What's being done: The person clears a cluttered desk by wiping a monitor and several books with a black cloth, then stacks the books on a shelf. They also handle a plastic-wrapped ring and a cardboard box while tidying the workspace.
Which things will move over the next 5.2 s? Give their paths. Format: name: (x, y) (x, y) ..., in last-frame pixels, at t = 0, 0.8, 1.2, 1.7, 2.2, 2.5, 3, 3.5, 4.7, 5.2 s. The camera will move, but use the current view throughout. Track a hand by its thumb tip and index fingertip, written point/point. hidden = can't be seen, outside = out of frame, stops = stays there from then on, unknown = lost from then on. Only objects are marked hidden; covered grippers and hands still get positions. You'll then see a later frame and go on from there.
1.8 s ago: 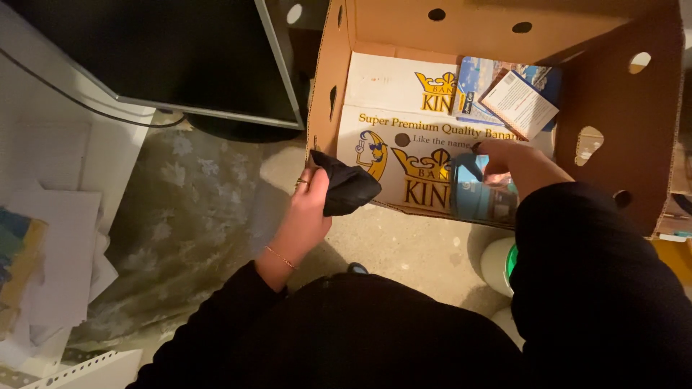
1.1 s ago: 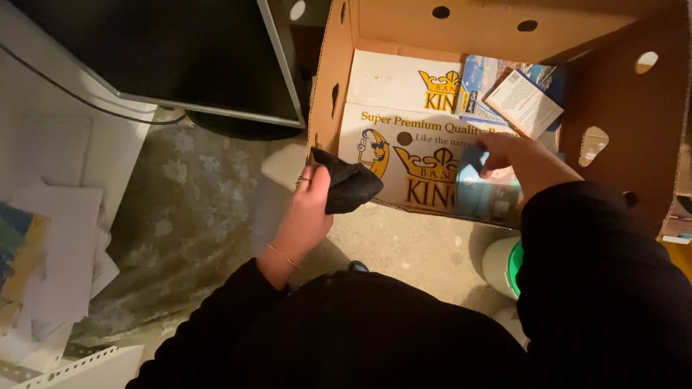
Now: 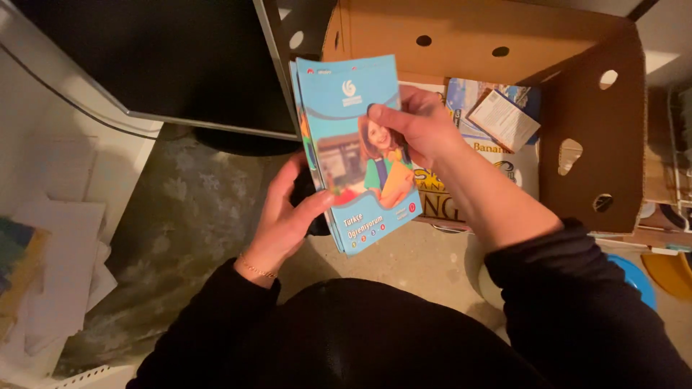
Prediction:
black cloth: (314, 216) (227, 262) (221, 256) (225, 258) (227, 257) (227, 259) (230, 264) hidden hidden hidden
light blue Turkish textbooks: (357, 153) (263, 186) (255, 182) (258, 184) (260, 185) (261, 186) (272, 202) (258, 140) (144, 183) (82, 194)
brown motorcycle notebook: hidden hidden (472, 110) (486, 104) (500, 98) (508, 78) (486, 117) (238, 214) (101, 229) (45, 230)
blue flower-cover notebook with booklets: (494, 113) (494, 112) (499, 96) (491, 109) (502, 97) (508, 76) (531, 170) hidden hidden hidden
cardboard banana box: (481, 124) (481, 124) (481, 124) (481, 124) (481, 124) (481, 124) (481, 124) (481, 124) (437, 144) (420, 144)
left hand: (331, 191)/(315, 148) (227, 236)/(219, 201) (222, 227)/(218, 198) (223, 225)/(222, 200) (227, 226)/(227, 199) (228, 231)/(227, 197) (234, 229)/(240, 202) (195, 226)/(226, 213) (80, 267)/(90, 267) (14, 264)/(34, 233)
right hand: (368, 113)/(376, 110) (479, 127)/(479, 114) (482, 106)/(484, 75) (475, 124)/(480, 111) (496, 99)/(500, 106) (520, 83)/(519, 76) (531, 106)/(524, 94) (251, 179)/(266, 165) (344, 193)/(355, 186) (355, 189)/(368, 183)

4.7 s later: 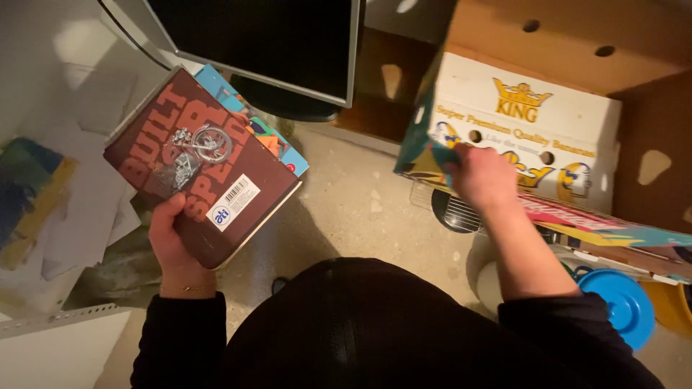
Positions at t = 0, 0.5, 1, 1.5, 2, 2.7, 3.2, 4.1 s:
black cloth: hidden hidden hidden hidden hidden outside outside (29, 138)
light blue Turkish textbooks: (257, 124) (199, 126) (176, 133) (164, 121) (85, 156) outside outside outside
brown motorcycle notebook: (201, 165) (142, 158) (123, 167) (125, 161) (13, 177) outside outside outside
cardboard banana box: (557, 130) (530, 128) (506, 123) (409, 110) (409, 110) hidden hidden hidden
left hand: (180, 201)/(189, 202) (115, 187)/(130, 159) (98, 193)/(105, 180) (96, 187)/(126, 172) outside outside outside outside
right hand: (447, 167)/(455, 162) (447, 165)/(459, 162) (450, 167)/(471, 167) (331, 121)/(350, 98) (55, 173)/(83, 157) outside outside (34, 137)/(19, 116)

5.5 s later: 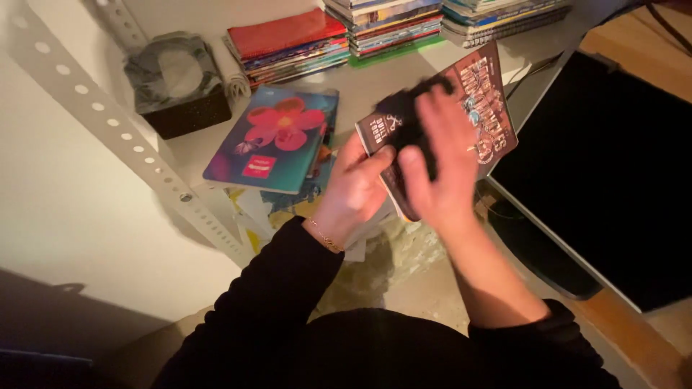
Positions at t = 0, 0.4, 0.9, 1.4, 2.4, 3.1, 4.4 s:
black cloth: (411, 121) (484, 84) (432, 133) (511, 84) (459, 151) (515, 185) (443, 173)
brown motorcycle notebook: (443, 124) (456, 153) (477, 129) (456, 150) (441, 108) (494, 134) (458, 134)
left hand: (392, 152)/(394, 118) (421, 163)/(418, 120) (424, 155)/(427, 131) (435, 158)/(431, 125) (407, 144)/(388, 103) (460, 190)/(507, 174) (395, 153)/(440, 153)
right hand: (409, 151)/(421, 102) (474, 105)/(490, 69) (432, 166)/(427, 128) (502, 106)/(518, 73) (450, 173)/(466, 144) (538, 123)/(492, 122) (438, 204)/(429, 173)

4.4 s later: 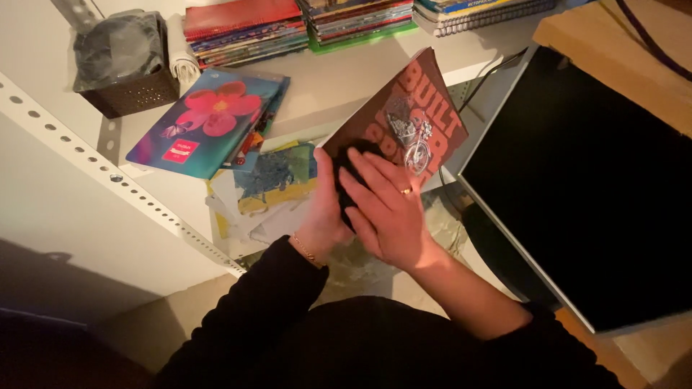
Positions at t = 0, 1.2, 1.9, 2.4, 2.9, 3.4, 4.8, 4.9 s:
black cloth: (355, 173) (373, 138) (421, 128) (331, 151) (412, 97) (428, 158) (408, 194) (419, 176)
brown motorcycle notebook: (398, 132) (384, 143) (355, 140) (371, 132) (363, 152) (323, 107) (366, 131) (354, 124)
left hand: (320, 149)/(374, 151) (324, 159)/(361, 151) (292, 149)/(341, 143) (294, 150)/(341, 149) (316, 171)/(341, 155) (283, 149)/(292, 133) (308, 166)/(331, 155) (300, 159)/(322, 145)
right hand: (349, 206)/(339, 172) (360, 175)/(361, 140) (413, 144)/(421, 116) (320, 184)/(314, 149) (407, 113)/(418, 78) (446, 133)/(437, 132) (404, 131)/(407, 137) (436, 116)/(433, 132)

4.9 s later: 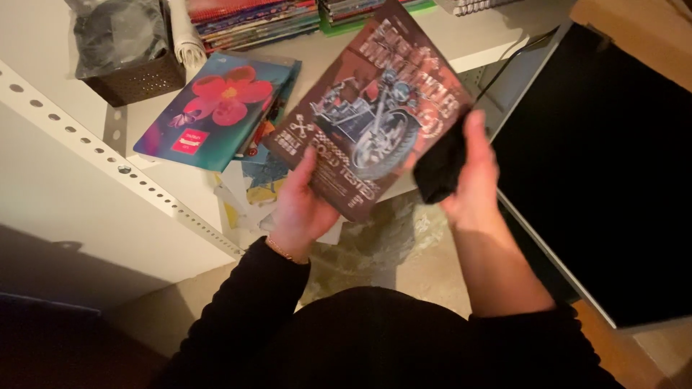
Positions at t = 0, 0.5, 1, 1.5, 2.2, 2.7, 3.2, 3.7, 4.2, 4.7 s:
black cloth: (440, 168) (346, 141) (427, 96) (347, 143) (428, 81) (336, 143) (446, 96) (455, 182) (442, 184) (473, 119)
brown motorcycle notebook: (370, 111) (380, 122) (368, 142) (377, 129) (372, 154) (390, 137) (366, 136) (420, 138) (387, 115) (367, 133)
left hand: (314, 150)/(336, 134) (318, 144)/(360, 133) (312, 154)/(353, 146) (310, 143)/(351, 138) (324, 157)/(341, 144) (317, 150)/(356, 138) (307, 144)/(330, 132) (375, 193)/(404, 145) (338, 167)/(357, 151) (320, 145)/(363, 140)
right hand: (462, 102)/(455, 120) (351, 164)/(354, 119) (421, 106)/(433, 72) (340, 176)/(340, 133) (420, 96)/(439, 57) (333, 171)/(331, 132) (447, 108)/(458, 84) (456, 128)/(447, 132) (439, 138)/(449, 146) (476, 93)/(508, 88)

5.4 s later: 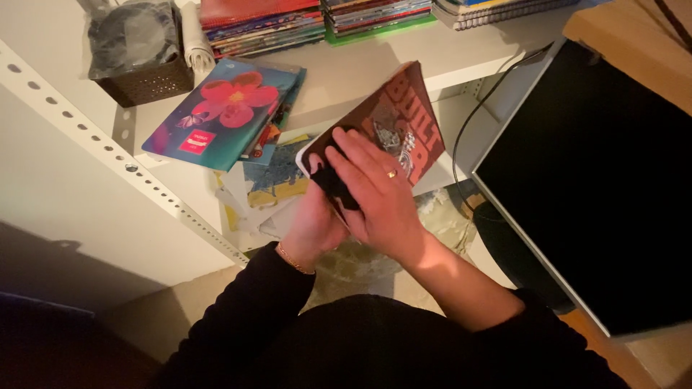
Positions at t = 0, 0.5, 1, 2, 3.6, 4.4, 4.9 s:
black cloth: (335, 173) (424, 118) (418, 174) (352, 61) (360, 63) (211, 58) (286, 62)
brown motorcycle notebook: (373, 140) (361, 167) (306, 129) outside hidden outside outside
left hand: (312, 151)/(367, 157) (307, 161)/(366, 162) (262, 125)/(294, 120) outside unknown
right hand: (333, 192)/(325, 149) (425, 128)/(433, 94) (407, 125)/(416, 126) (346, 52)/(359, 64) (344, 46)/(365, 41) (13, 170)/outside (297, 68)/(299, 52)

